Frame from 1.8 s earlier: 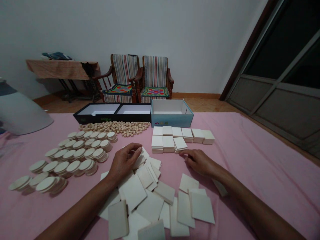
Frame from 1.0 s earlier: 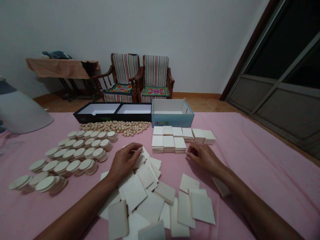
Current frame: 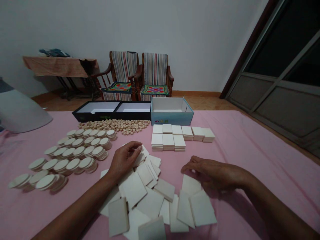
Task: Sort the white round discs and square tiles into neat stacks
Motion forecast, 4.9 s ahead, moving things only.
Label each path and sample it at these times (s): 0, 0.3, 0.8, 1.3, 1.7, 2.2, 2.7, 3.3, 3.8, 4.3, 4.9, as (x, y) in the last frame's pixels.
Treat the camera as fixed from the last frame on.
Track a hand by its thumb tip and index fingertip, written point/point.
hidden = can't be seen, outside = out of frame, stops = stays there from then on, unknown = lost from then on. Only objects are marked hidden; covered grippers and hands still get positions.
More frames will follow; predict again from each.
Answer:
white square tile: (190, 186) (190, 188) (184, 144) (180, 140) stops
white square tile: (223, 186) (223, 186) (223, 186) (223, 186) (225, 184) (196, 143) (192, 145) stops
white square tile: (152, 231) (152, 231) (152, 231) (152, 231) (152, 231) (152, 231) (152, 231) (152, 231) (152, 231) (152, 231) (157, 223)
white square tile: (203, 209) (203, 209) (203, 209) (203, 209) (203, 209) (203, 209) (203, 209) (203, 209) (203, 209) (201, 211) (188, 200)
left hand: (143, 148)/(143, 147) (143, 148)/(143, 147) (143, 148)/(142, 147) (144, 148)/(143, 147) (144, 148)/(142, 147) (142, 148)/(143, 148) (143, 149)/(143, 148) (143, 149)/(143, 149) (144, 149)/(143, 149) (143, 157)/(145, 151) (166, 224)/(175, 202)
right hand: (207, 185)/(185, 176) (207, 191)/(182, 184) (189, 152)/(182, 139) (220, 169)/(213, 160) (232, 190)/(219, 178) (192, 147)/(194, 141) (196, 152)/(192, 146) (191, 148)/(185, 142) (196, 175)/(191, 168) (204, 223)/(188, 185) (190, 216)/(178, 191)

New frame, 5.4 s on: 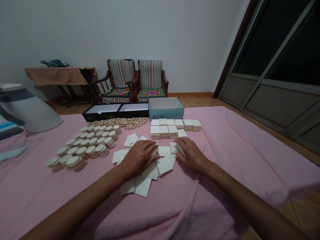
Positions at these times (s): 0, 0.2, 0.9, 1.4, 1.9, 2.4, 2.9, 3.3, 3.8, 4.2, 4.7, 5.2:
white square tile: hidden hidden (174, 148) (180, 147) (181, 132) (180, 131) hidden hidden hidden hidden hidden hidden
white square tile: hidden hidden hidden (175, 148) (175, 148) (175, 147) (184, 129) (180, 130) (179, 129) hidden hidden hidden
white square tile: (157, 172) (157, 167) (156, 151) (159, 149) (159, 149) (159, 149) (159, 149) (159, 149) (158, 150) (175, 129) (180, 129) (180, 129)
white square tile: (179, 149) (193, 161) stops
white square tile: hidden hidden hidden (138, 167) (138, 167) (138, 167) (138, 167) (138, 167) (138, 167) (138, 169) (138, 174) (138, 174)
left hand: (157, 158)/(158, 149) (140, 197)/(151, 164) (155, 159)/(158, 144) (142, 144)/(142, 137) (141, 143)/(142, 138) (142, 143)/(142, 139) stops
right hand: (178, 154)/(173, 143) (166, 176)/(158, 157) (173, 153)/(168, 143) (182, 153)/(179, 141) (185, 136)/(179, 128) (180, 155)/(172, 143) (186, 135)/(183, 125) (181, 136)/(177, 130) (161, 151)/(152, 148) (180, 136)/(174, 124) (185, 131)/(180, 126) (169, 149)/(156, 146)

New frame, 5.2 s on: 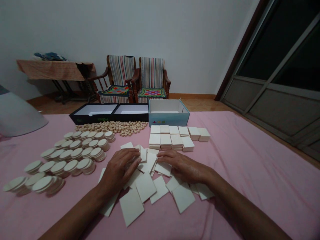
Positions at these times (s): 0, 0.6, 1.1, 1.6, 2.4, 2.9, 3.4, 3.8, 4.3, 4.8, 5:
white square tile: (163, 168) (163, 171) (191, 139) (187, 140) stops
white square tile: hidden hidden (167, 168) (167, 168) (166, 171) (200, 143) (198, 145) (198, 145) (198, 145) hidden hidden
white square tile: (205, 190) (205, 190) (205, 190) (205, 190) (205, 190) (205, 190) (205, 190) (206, 187) (205, 165) (201, 147) (201, 147)
white square tile: (183, 197) (187, 203) stops
white square tile: hidden hidden hidden hidden hidden hidden hidden hidden hidden (152, 169) (158, 180)
white square tile: (173, 185) (175, 192) (177, 190) stops
white square tile: (146, 187) (146, 187) (146, 187) (146, 187) (146, 187) (146, 187) (146, 187) (146, 187) (146, 187) (146, 187) (168, 203)
white square tile: hidden hidden hidden hidden hidden (108, 199) (108, 199) (108, 199) (104, 179) stops
left hand: (139, 161)/(140, 156) (139, 161)/(140, 155) (140, 162)/(140, 155) (140, 161)/(140, 156) (140, 161)/(140, 156) (140, 161)/(140, 155) (140, 161)/(140, 155) (141, 160)/(140, 150) (151, 159)/(149, 149) (155, 160)/(154, 151) (157, 168)/(157, 158)
right hand: (173, 168)/(156, 164) (170, 180)/(158, 164) (195, 145)/(192, 134) (196, 147)/(190, 140) (178, 177)/(159, 168) (203, 150)/(197, 138) (202, 146)/(198, 142) (202, 180)/(194, 169) (210, 174)/(199, 159) (200, 151)/(196, 145) (197, 154)/(193, 150)

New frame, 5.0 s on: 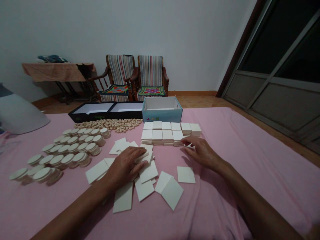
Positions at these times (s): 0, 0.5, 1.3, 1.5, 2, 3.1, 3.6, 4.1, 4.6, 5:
white square tile: hidden (165, 154) (180, 145) (189, 140) (188, 138) (186, 139) hidden hidden hidden hidden
white square tile: hidden (159, 167) (160, 160) (160, 160) (160, 160) (192, 136) (188, 137) hidden hidden hidden
white square tile: (186, 175) (186, 175) (186, 175) (186, 175) (186, 175) (186, 175) (186, 176) (190, 144) (188, 138) (188, 135)
white square tile: (149, 173) (153, 182) stops
white square tile: (97, 171) (97, 171) (94, 175) stops
left hand: (145, 161)/(146, 152) (156, 162)/(163, 157) (142, 154)/(143, 154) stops
right hand: (185, 148)/(181, 145) (172, 159)/(166, 150) (182, 153)/(177, 139) (190, 146)/(186, 134) (193, 144)/(187, 135) (192, 143)/(192, 131) (189, 175)/(183, 165) (188, 151)/(189, 144) (193, 139)/(194, 135) (192, 140)/(192, 135)

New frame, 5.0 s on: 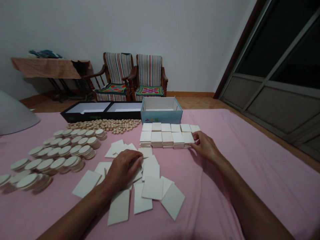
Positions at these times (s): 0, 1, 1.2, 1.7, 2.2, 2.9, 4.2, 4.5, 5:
white square tile: hidden (157, 163) (157, 163) (162, 165) (188, 139) (185, 139) (187, 136) stops
right hand: (193, 143)/(193, 137) (176, 164)/(174, 167) (173, 163)/(162, 157) (169, 173)/(159, 162) (187, 145)/(187, 135) (185, 145)/(183, 134) (189, 146)/(190, 133) (192, 145)/(192, 138) (189, 203)/(170, 189)

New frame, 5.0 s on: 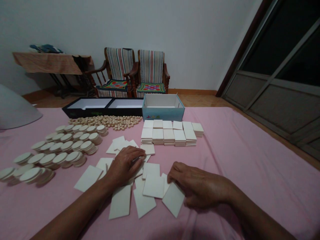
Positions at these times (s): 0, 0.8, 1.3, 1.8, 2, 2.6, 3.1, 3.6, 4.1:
white square tile: (174, 199) (200, 141) (199, 142) (199, 142) (199, 142) (199, 142) (199, 142) hidden hidden
white square tile: (154, 186) (154, 186) (154, 186) (154, 186) (154, 186) (155, 174) (208, 136) (201, 142) (202, 141)
white square tile: (165, 182) (165, 182) (165, 182) (165, 182) (165, 182) (165, 182) (165, 182) (165, 182) (168, 189)
right hand: (189, 200)/(171, 185) (200, 142)/(206, 145) (219, 136)/(221, 130) (239, 138)/(237, 136) (240, 138)/(238, 136) (164, 185)/(151, 171) (204, 137)/(209, 135) (203, 147)/(201, 139) (171, 194)/(170, 174)

